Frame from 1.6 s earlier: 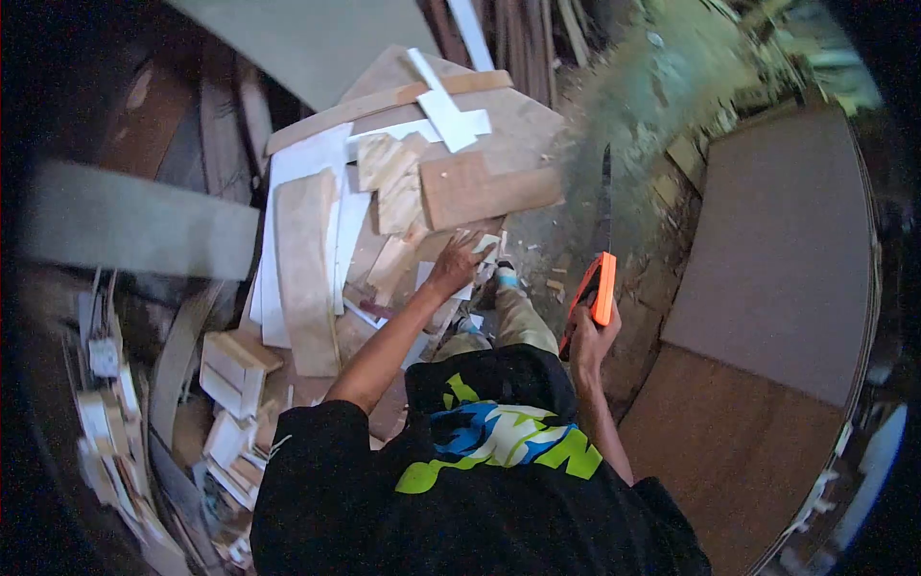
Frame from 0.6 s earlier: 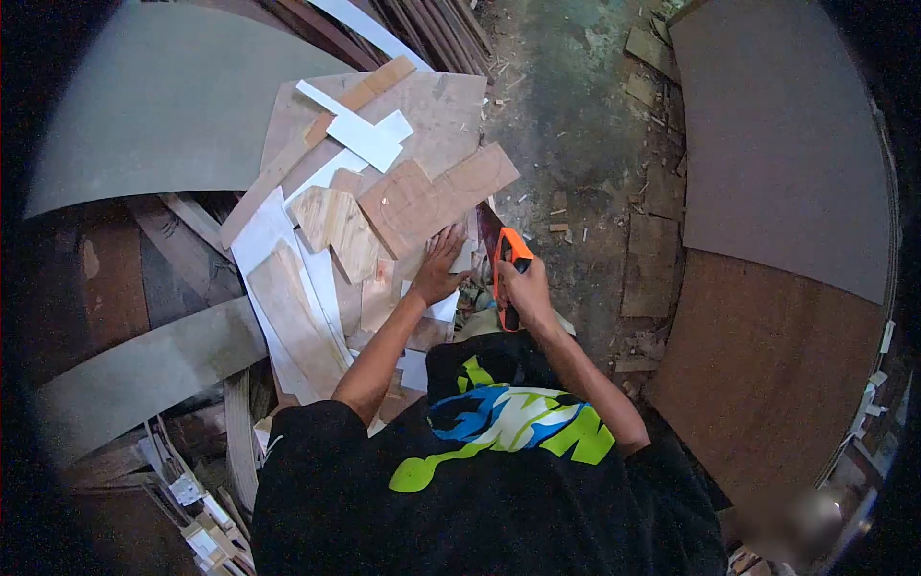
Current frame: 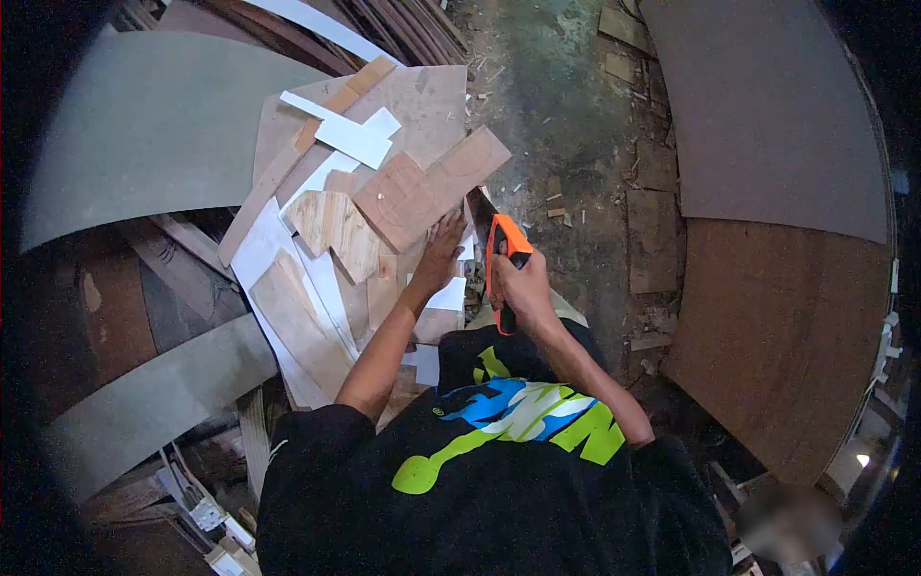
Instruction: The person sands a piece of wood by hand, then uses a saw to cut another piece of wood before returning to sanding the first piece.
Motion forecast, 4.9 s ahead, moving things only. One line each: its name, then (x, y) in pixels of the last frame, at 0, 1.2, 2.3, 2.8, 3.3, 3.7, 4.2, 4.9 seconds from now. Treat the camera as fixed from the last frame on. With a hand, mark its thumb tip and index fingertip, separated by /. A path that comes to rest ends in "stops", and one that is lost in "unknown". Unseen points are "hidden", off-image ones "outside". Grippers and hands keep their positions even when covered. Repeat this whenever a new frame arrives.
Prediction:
hand saw with orange handle: (492, 226) (488, 222) (481, 219) (480, 223) (481, 227) (512, 236) (568, 212) (417, 188)
small square plywood piece: (456, 240) (458, 240) hidden (457, 241) (458, 241) (458, 239) (457, 244) (393, 289)
right hand: (493, 257)/(491, 253) (479, 261)/(483, 259) (470, 259)/(476, 254) (469, 263)/(473, 261) (471, 270)/(473, 263) (503, 260)/(507, 255) (555, 266)/(559, 261) (452, 297)/(445, 278)

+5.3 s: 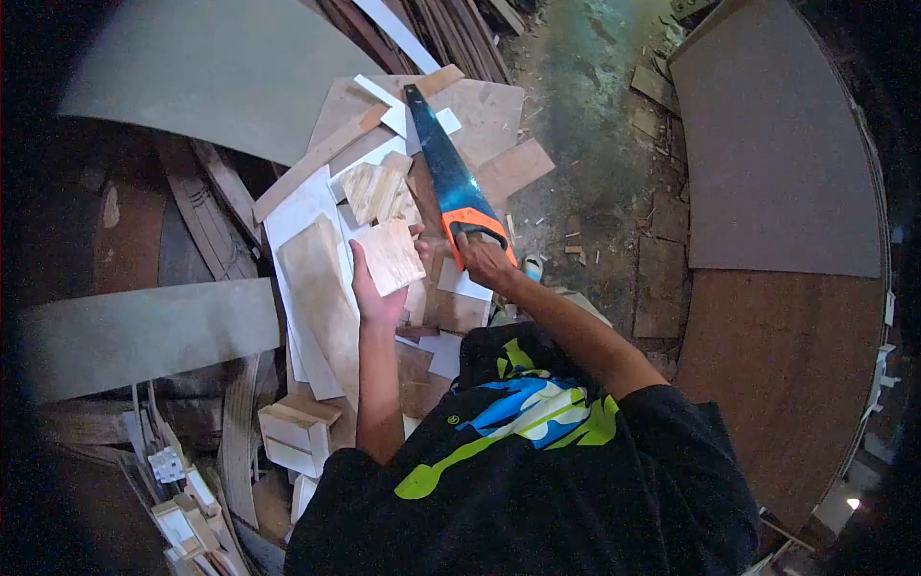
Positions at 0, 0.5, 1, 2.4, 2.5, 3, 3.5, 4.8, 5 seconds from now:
hand saw with orange handle: (450, 176) (426, 175) stops
small square plywood piece: (390, 256) (387, 272) (423, 267) (502, 197) (500, 194) (476, 170) (504, 180) (547, 186) (538, 188)
maroon sandpaper roll: (416, 333) (416, 333) hidden (526, 150) (522, 141) (579, 127) (565, 163) (641, 158) (627, 174)
left hand: (350, 240)/(399, 218) (346, 257)/(394, 233) (389, 251)/(437, 224) (496, 185)/(502, 193) (493, 183)/(501, 190) (472, 160)/(470, 151) (505, 169)/(509, 173) (529, 172)/(545, 174) (518, 168)/(530, 173)
right hand: (464, 259)/(461, 242) (435, 301)/(412, 275) (417, 336)/(406, 325) (544, 176)/(530, 132) (538, 168)/(528, 124) (570, 147)/(561, 117) (546, 143)/(540, 132) (590, 161)/(586, 151) (586, 175)/(577, 161)

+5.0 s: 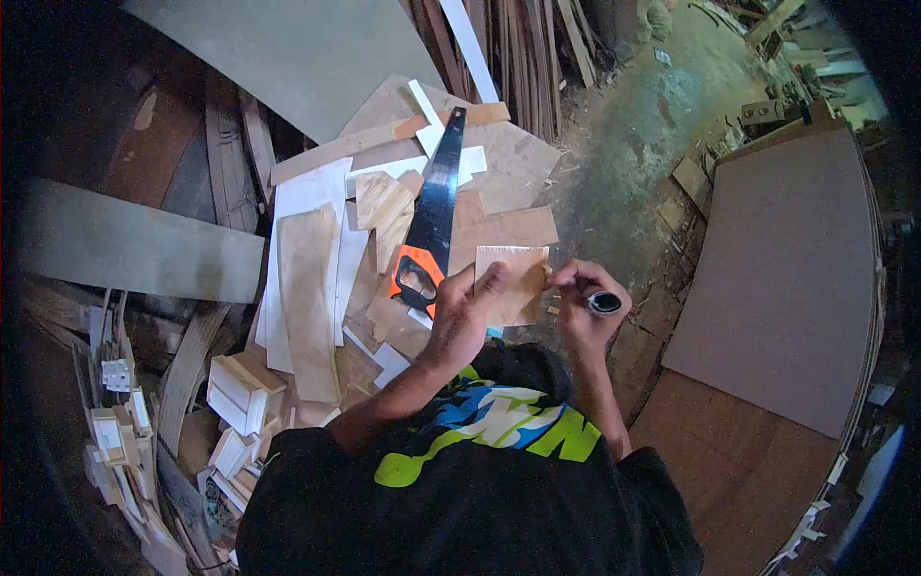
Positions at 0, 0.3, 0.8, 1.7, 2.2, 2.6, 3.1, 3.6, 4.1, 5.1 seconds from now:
small square plywood piece: (511, 285) (502, 285) (492, 274) (399, 233) (478, 269) (475, 275) (482, 282) (471, 264) (472, 267) (460, 265)
maroon sandpaper roll: (600, 301) (578, 307) (594, 293) (650, 292) (569, 265) (556, 279) (540, 317) (555, 246) hidden hidden
left hand: (498, 263)/(512, 265) (485, 260)/(503, 260) (480, 249)/(493, 251) (385, 213)/(402, 207) (472, 254)/(475, 265) (481, 277)/(473, 261) (470, 254)/(484, 259) (464, 243)/(491, 228) (479, 261)/(495, 243) (468, 258)/(478, 241)
right hand: (562, 286)/(558, 273) (556, 285)/(548, 276) (553, 284)/(549, 264) (622, 258)/(605, 253) (540, 263)/(541, 238) (526, 264)/(526, 248) (529, 275)/(527, 267) (540, 264)/(540, 255) (779, 406)/(835, 260) (824, 325)/(864, 211)

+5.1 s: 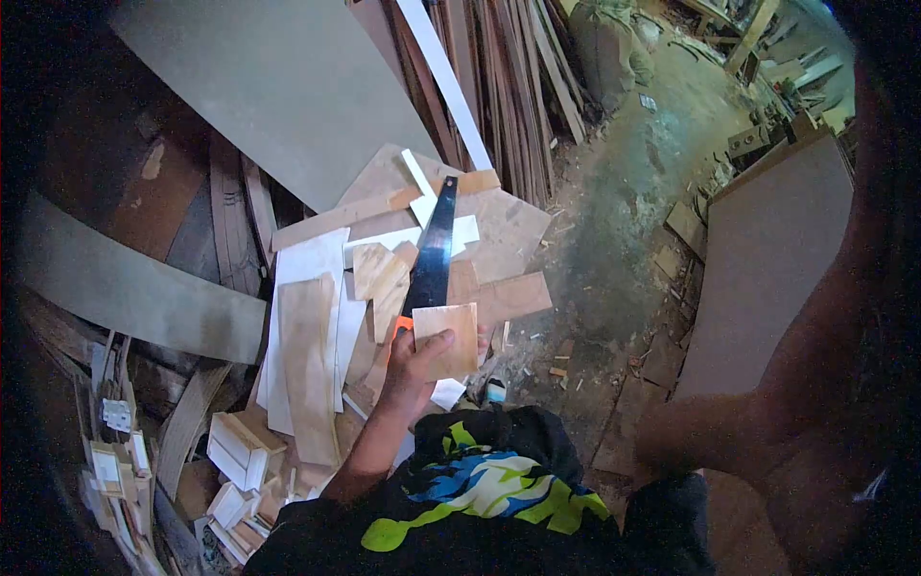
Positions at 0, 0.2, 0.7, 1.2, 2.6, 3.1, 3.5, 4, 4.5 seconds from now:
small square plywood piece: (446, 341) (442, 341) (446, 337) (444, 337) (436, 347) (432, 348) (441, 350) (468, 352) (461, 355)
maroon sandpaper roll: hidden hidden hidden hidden hidden hidden (542, 308) (502, 314) (488, 323)
left hand: (452, 336)/(464, 317) (449, 333)/(460, 319) (453, 330)/(464, 314) (451, 331)/(464, 317) (442, 340)/(455, 323) (435, 341)/(453, 325) (443, 352)/(448, 341) (471, 357)/(470, 358) (470, 365)/(467, 347)
right hand: (786, 394)/(835, 258) (817, 396)/(861, 269) unknown

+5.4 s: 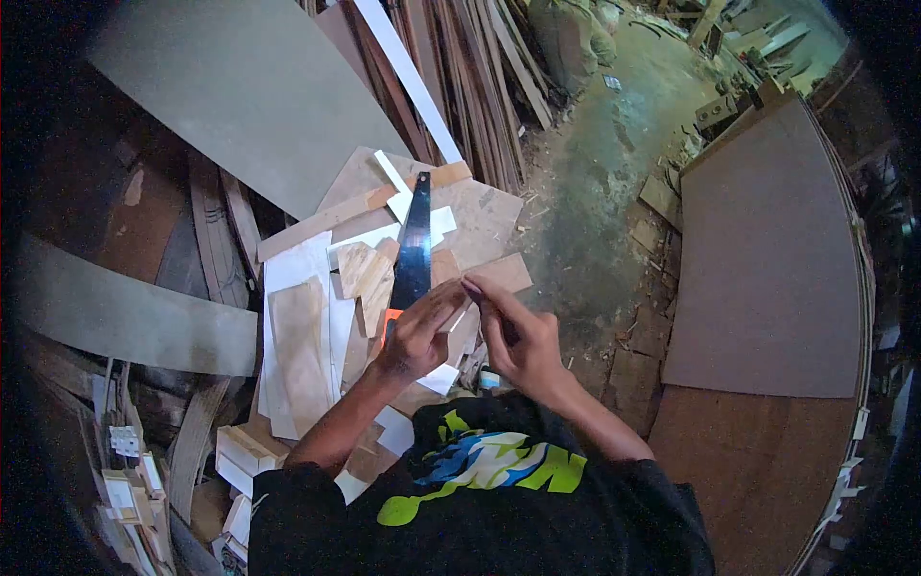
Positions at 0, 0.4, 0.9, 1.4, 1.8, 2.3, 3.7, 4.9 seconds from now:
small square plywood piece: (456, 325) (454, 299) (446, 307) (440, 311) (452, 313) (444, 315) (462, 322) (464, 327)
maroon sandpaper roll: (475, 292) (541, 236) hidden hidden hidden (519, 265) (484, 285) (488, 286)
left hand: (439, 317)/(465, 284) (445, 302)/(462, 274) (452, 309)/(447, 313) (444, 312)/(445, 310) (457, 313)/(455, 312) (446, 316)/(448, 308) (454, 315)/(470, 293) (462, 326)/(475, 303)
right hand: (486, 312)/(475, 275) (544, 241)/(542, 220) (797, 279)/(753, 175) (760, 315)/(719, 156) (746, 330)/(704, 128) (497, 291)/(503, 275) (492, 304)/(483, 272) (495, 310)/(489, 273)

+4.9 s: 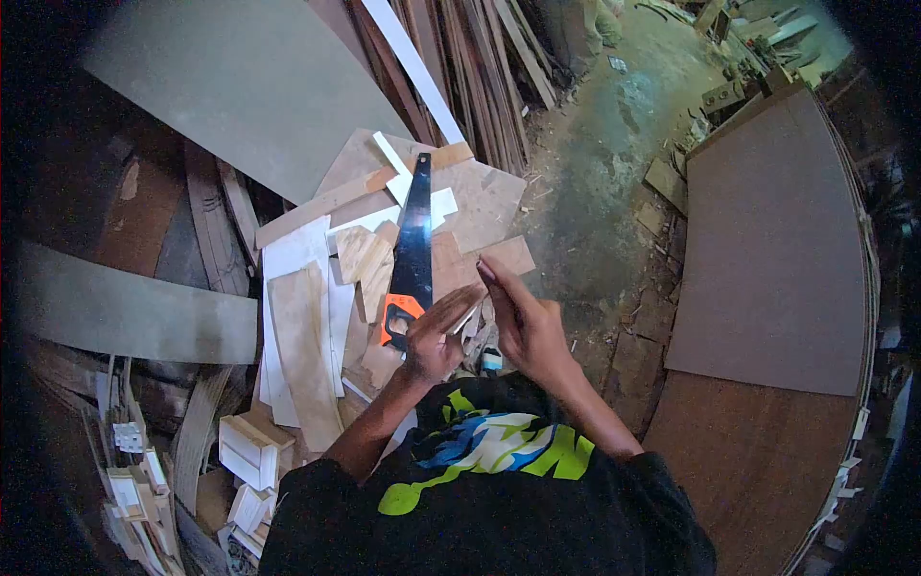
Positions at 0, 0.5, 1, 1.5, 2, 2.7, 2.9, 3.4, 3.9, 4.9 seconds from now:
small square plywood piece: (463, 317) (464, 319) (462, 324) (458, 325) (468, 322) (471, 343) (472, 341) (454, 320) (461, 309) (463, 313)
maroon sandpaper roll: (488, 275) (487, 279) (482, 289) (491, 283) (538, 278) (512, 329) (506, 323) (531, 282) (500, 283) (512, 278)
left hand: (462, 315)/(475, 291) (454, 323)/(475, 295) (455, 326)/(476, 296) (453, 327)/(475, 300) (467, 313)/(474, 297) (469, 328)/(482, 312) (470, 326)/(482, 310) (454, 308)/(462, 292) (467, 306)/(462, 296) (456, 314)/(450, 305)
right hand: (495, 300)/(489, 262) (500, 308)/(489, 264) (493, 316)/(483, 274) (499, 311)/(491, 266) (544, 291)/(537, 273) (514, 325)/(497, 316) (514, 320)/(494, 312) (535, 288)/(520, 277) (509, 298)/(504, 270) (515, 287)/(505, 263)

